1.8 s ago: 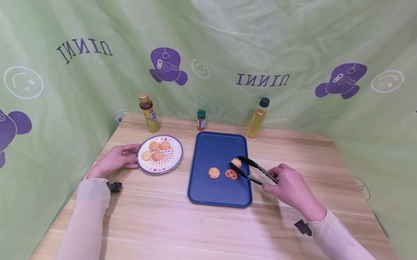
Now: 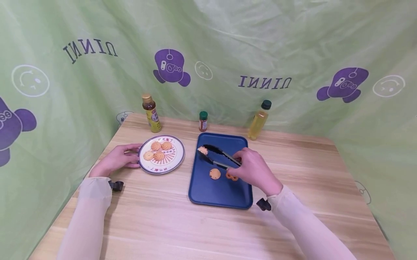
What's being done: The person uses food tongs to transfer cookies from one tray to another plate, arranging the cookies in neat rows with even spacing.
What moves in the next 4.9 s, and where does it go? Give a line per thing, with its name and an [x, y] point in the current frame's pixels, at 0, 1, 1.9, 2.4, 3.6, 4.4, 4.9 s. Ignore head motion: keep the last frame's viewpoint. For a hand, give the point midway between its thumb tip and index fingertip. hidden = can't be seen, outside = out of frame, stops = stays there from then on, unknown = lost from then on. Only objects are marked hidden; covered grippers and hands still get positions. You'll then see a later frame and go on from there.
black-tipped metal tongs: [220, 158] [188, 157] [189, 159] [198, 162] [233, 183] [235, 185] [235, 186]
round swirl butter cookie: [203, 150] [171, 153] stops
right hand: [231, 166] [197, 163] [198, 165] [209, 169] [246, 192] stops

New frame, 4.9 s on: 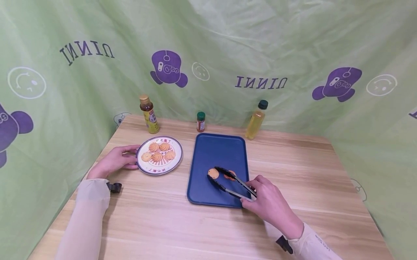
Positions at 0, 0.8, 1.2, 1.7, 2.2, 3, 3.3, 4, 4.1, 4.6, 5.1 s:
black-tipped metal tongs: [233, 186] [214, 174] [190, 170] [171, 171] [170, 173] [174, 170] [186, 169] [223, 176] [227, 178] [245, 184] [249, 190]
round swirl butter cookie: [213, 173] [195, 163] [171, 160] [153, 163] stops
right hand: [246, 193] [226, 183] [203, 178] [183, 178] [181, 179] [186, 178] [197, 178] [234, 185] [239, 187] [257, 195] [261, 202]

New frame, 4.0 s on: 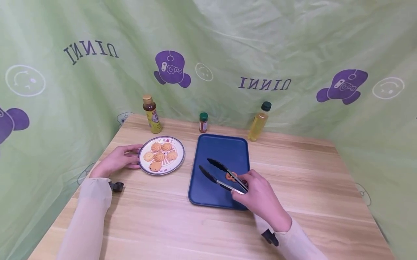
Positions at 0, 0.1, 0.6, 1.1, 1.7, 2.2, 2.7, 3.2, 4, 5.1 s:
black-tipped metal tongs: [225, 178] [229, 179] [247, 186] [251, 192] [251, 192] [249, 190] [235, 181] [212, 174] [189, 170] [188, 172]
pretzel-shaped cookie: [231, 176] [231, 176] [231, 176] [232, 177] [232, 177] [230, 176] [216, 168] [193, 163] [172, 162] [168, 164]
right hand: [236, 187] [241, 189] [259, 197] [263, 204] [264, 205] [261, 202] [248, 192] [224, 183] [199, 177] [200, 181]

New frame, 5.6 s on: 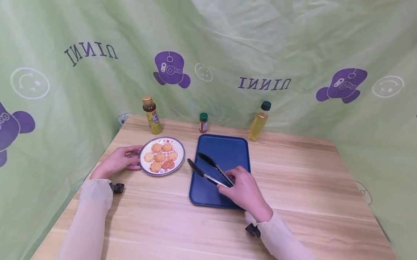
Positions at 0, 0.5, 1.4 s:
black-tipped metal tongs: [211, 172] [256, 170] [290, 171]
right hand: [222, 182] [264, 181] [296, 184]

